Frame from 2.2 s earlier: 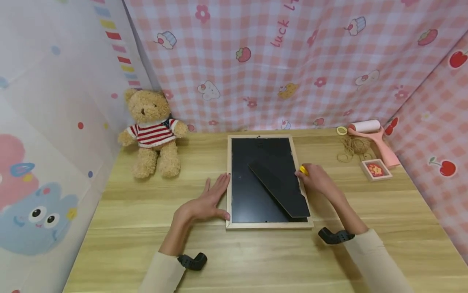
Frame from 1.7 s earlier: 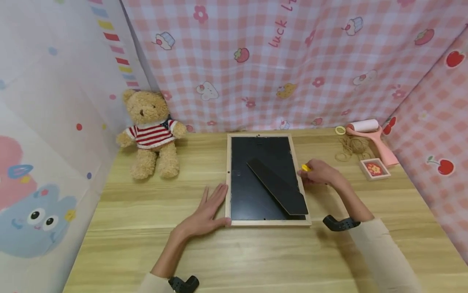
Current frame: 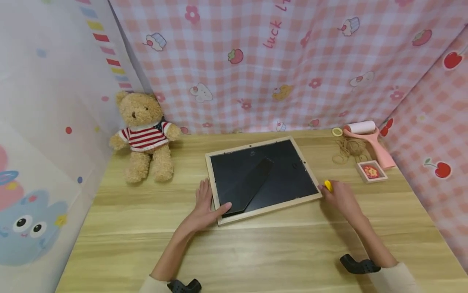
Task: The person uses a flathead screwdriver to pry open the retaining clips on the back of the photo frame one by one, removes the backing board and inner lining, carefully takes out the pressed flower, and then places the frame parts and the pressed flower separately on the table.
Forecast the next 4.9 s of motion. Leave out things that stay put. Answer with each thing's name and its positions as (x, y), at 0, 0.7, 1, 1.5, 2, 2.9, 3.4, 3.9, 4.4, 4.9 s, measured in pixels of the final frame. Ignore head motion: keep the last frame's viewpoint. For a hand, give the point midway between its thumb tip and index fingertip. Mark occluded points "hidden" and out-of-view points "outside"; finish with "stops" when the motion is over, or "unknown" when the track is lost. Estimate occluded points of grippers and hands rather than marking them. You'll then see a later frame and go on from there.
yellow-handled screwdriver: (328, 186) (337, 192) (302, 179) (252, 168) (237, 170) (226, 167) (229, 164) (218, 163) (210, 163) (220, 160)
right hand: (319, 188) (318, 189) (294, 168) (251, 166) (235, 169) (223, 168) (226, 166) (216, 168) (210, 169) (218, 166)

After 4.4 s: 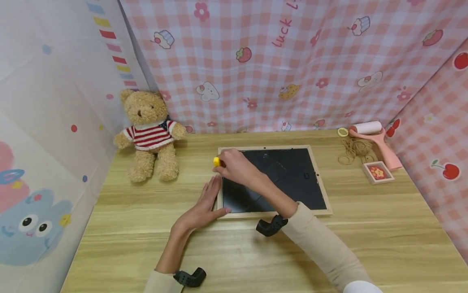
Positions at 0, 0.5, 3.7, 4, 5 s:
wooden photo frame: (271, 180) (271, 180) (271, 180) (271, 182) (264, 201)
black backing board with stand: (273, 179) (273, 179) (273, 179) (271, 181) (264, 201)
yellow-handled screwdriver: (217, 163) (227, 160) (413, 213) stops
left hand: (225, 189) (224, 189) (224, 153) (223, 149) (219, 191)

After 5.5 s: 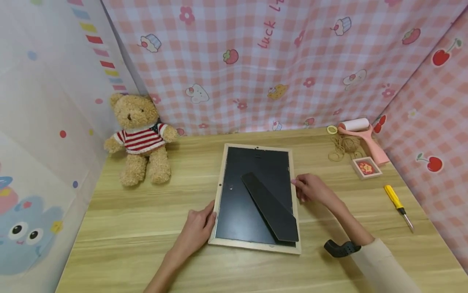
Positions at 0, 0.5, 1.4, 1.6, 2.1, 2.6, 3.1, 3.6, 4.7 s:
black backing board with stand: (257, 195) (257, 195) (257, 194) (257, 194) (254, 193) (254, 193) (253, 191) (253, 188) (316, 200)
left hand: (216, 202) (218, 206) (218, 190) (219, 183) (217, 181) (217, 179) (220, 184) (219, 181) (270, 181)
right hand: (290, 185) (286, 177) (261, 183) (257, 183) (254, 181) (254, 181) (257, 178) (284, 183) (340, 196)

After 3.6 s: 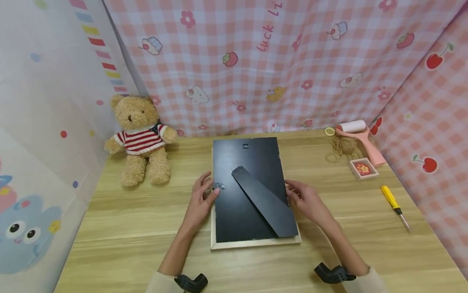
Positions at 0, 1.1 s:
black backing board with stand: (252, 188) (314, 200)
left hand: (218, 182) (269, 182)
right hand: (283, 184) (338, 196)

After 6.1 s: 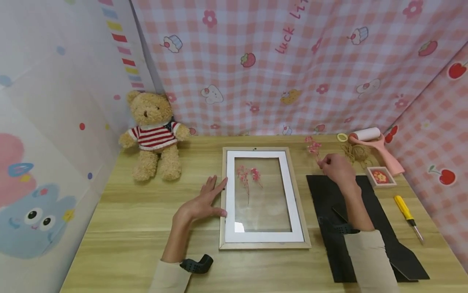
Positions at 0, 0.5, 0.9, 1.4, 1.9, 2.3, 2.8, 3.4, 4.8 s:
large pink pressed flower sprig: (314, 149) (328, 146) stops
small dark pink pressed flower sprig: (256, 176) (256, 176) (256, 176) (256, 176) (256, 176) (256, 176) (255, 175) (253, 175) (302, 150)
right hand: (314, 165) (329, 161) (332, 160) (329, 156) (301, 157) (268, 177) (260, 183) (259, 186) (301, 161)

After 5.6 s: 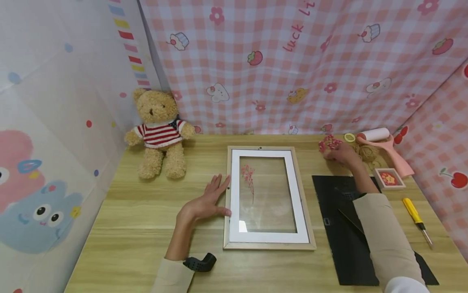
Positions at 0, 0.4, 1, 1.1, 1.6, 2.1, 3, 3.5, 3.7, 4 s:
pale pink pressed flower sprig: (249, 177) (249, 177) (249, 177) (249, 177) (249, 177) (248, 177) (249, 179) (267, 164) (279, 160) (298, 158)
right hand: (324, 157) (325, 155) (281, 169) (273, 176) (254, 187) (254, 190) (257, 191) (273, 181) (283, 177) (302, 173)

